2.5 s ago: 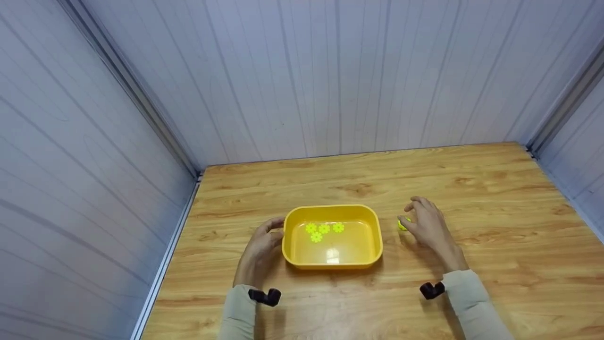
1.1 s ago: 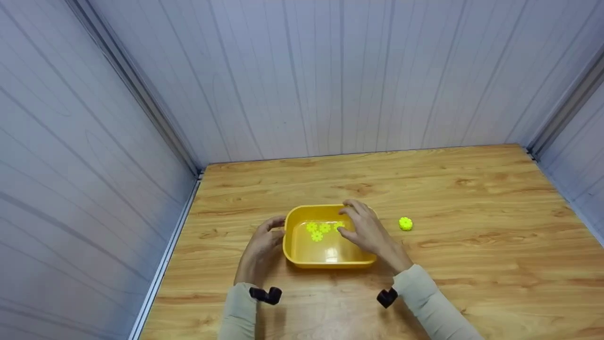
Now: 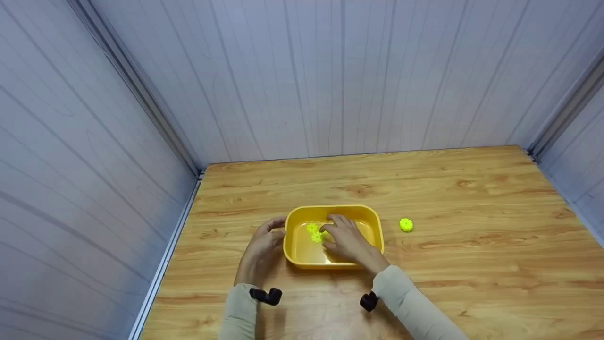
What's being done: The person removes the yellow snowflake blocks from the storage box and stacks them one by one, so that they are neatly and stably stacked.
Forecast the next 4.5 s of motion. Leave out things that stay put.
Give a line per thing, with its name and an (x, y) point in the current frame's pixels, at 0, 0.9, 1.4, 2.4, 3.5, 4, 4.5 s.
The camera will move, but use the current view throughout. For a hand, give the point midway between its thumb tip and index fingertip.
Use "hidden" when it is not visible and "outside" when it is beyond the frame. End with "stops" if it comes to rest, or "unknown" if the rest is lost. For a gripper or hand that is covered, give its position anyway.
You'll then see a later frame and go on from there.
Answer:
yellow snowflake block: (317, 236) (316, 237) (318, 240) (319, 239) (343, 215) (362, 210) (383, 207)
right hand: (319, 236) (317, 237) (319, 238) (319, 234) (347, 211) (366, 207) (387, 206)

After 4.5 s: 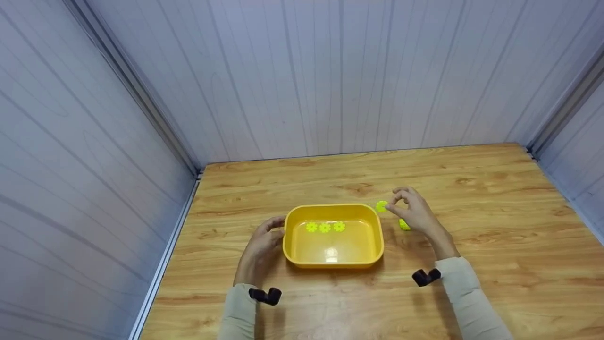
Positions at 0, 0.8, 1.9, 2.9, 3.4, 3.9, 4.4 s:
yellow snowflake block: (382, 206) (404, 218) stops
right hand: (386, 204) (408, 216) (411, 217) (384, 203) (357, 209) (342, 217) (337, 223)

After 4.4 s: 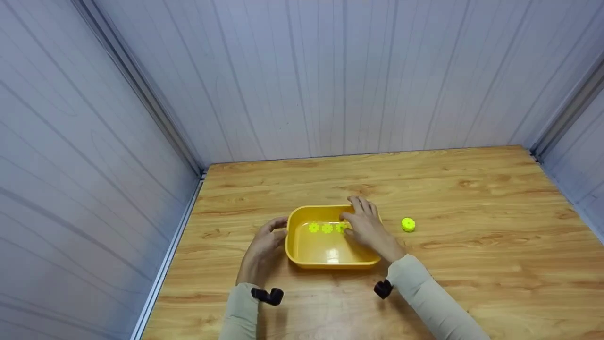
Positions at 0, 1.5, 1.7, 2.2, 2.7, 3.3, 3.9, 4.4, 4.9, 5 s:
yellow snowflake block: (341, 228) (342, 232) (343, 232) (344, 232) (344, 234) (344, 229) (357, 215) (375, 205) (393, 205) (396, 208)
right hand: (339, 224) (341, 230) (341, 231) (342, 232) (341, 229) (344, 223) (359, 211) (378, 202) (396, 203) (399, 205)

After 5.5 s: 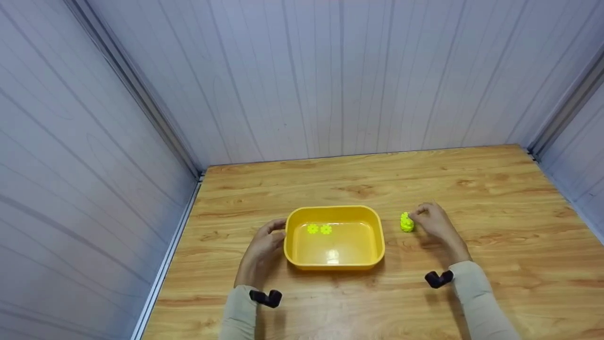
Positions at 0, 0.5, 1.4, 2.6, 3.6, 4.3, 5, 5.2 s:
right hand: (408, 214) (409, 217) (407, 210) (345, 214) (326, 227) stops

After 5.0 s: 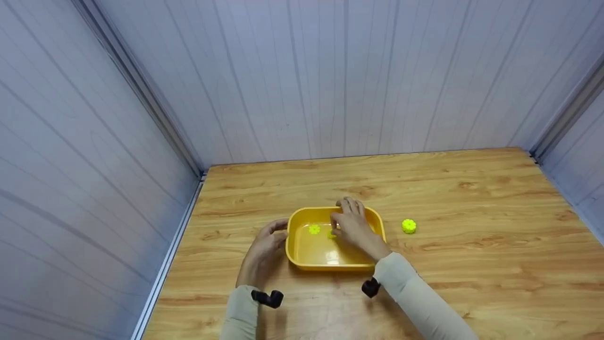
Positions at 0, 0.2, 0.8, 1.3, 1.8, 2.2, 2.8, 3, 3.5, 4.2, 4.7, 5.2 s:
yellow snowflake block: (333, 233) (334, 234) (337, 225) (353, 216) (377, 210) (395, 210) (410, 221) stops
right hand: (330, 228) (330, 228) (337, 220) (356, 212) (380, 207) (398, 208) (413, 217) (414, 218) (413, 219) (410, 211) (376, 203) (345, 212)

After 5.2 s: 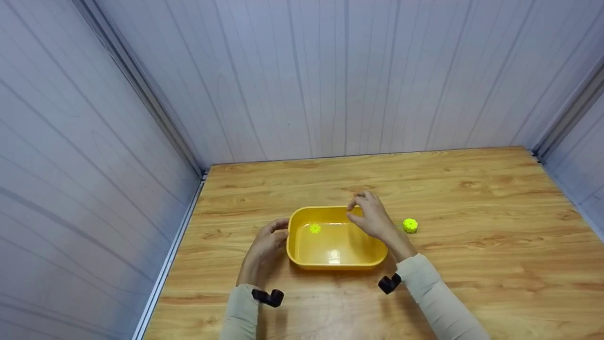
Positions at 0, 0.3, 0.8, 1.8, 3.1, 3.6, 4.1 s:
yellow snowflake block: (315, 229) (315, 229) (315, 229) (318, 234) (336, 220) (359, 212) (394, 207)
right hand: (345, 211) (331, 218) (318, 226) (316, 232) (337, 216) (363, 209) (397, 205)

